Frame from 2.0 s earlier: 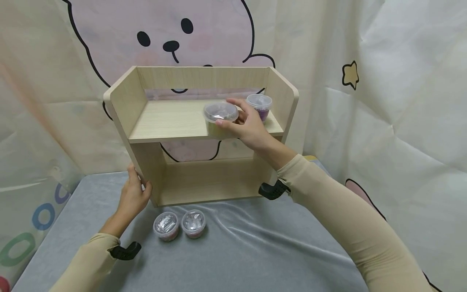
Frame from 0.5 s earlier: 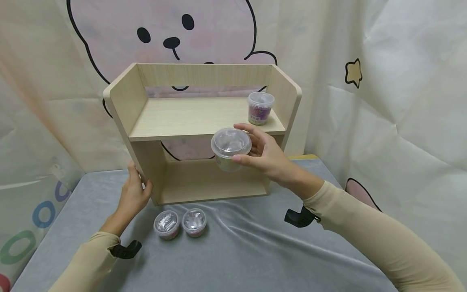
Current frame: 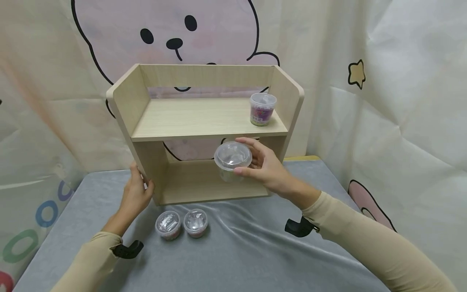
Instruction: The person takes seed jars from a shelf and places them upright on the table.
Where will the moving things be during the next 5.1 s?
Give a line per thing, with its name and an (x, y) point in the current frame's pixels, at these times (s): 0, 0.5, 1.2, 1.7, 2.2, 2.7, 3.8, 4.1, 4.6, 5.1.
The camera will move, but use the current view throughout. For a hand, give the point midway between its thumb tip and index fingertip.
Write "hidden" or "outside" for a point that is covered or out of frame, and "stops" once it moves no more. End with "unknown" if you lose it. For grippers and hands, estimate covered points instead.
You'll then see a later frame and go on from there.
clear seed jar with green label: (233, 161) (236, 167) (233, 175) (231, 183) (232, 189) (232, 197) (226, 214) stops
right hand: (236, 154) (240, 161) (238, 170) (236, 178) (236, 186) (236, 195) (230, 212) (230, 214) stops

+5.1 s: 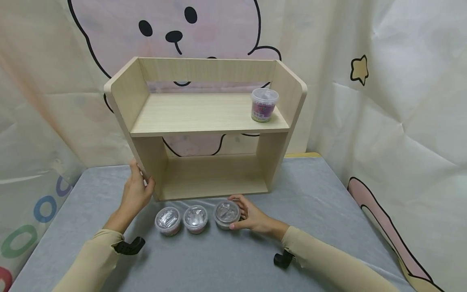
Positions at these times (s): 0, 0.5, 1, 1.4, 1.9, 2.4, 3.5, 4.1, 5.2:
right hand: (231, 214) (231, 212) (235, 202) (238, 197) (243, 187) (250, 172) (261, 142) (272, 123) (278, 96)

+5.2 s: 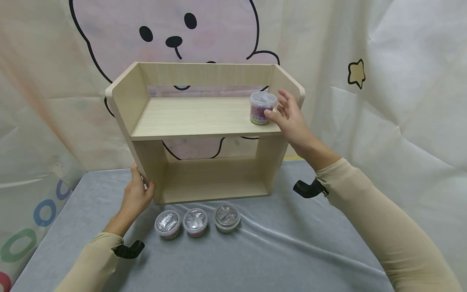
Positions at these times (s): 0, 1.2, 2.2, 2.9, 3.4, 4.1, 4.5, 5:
clear seed jar with purple label: (262, 108) (262, 108) (261, 108) (266, 115) (266, 135) (266, 162) (266, 174) (265, 190)
right hand: (276, 99) (267, 97) (264, 99) (269, 107) (270, 129) (269, 159) (269, 171) (268, 189)

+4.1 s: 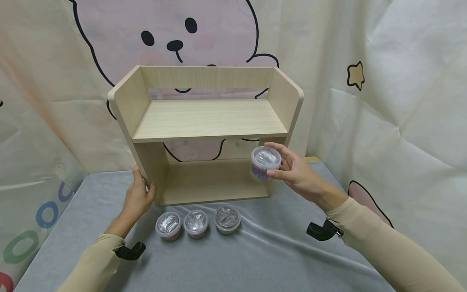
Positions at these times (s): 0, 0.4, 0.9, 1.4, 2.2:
clear seed jar with purple label: (266, 163) (265, 175) (264, 191) (261, 207) (262, 214)
right hand: (268, 160) (268, 172) (267, 190) (264, 205) (264, 214)

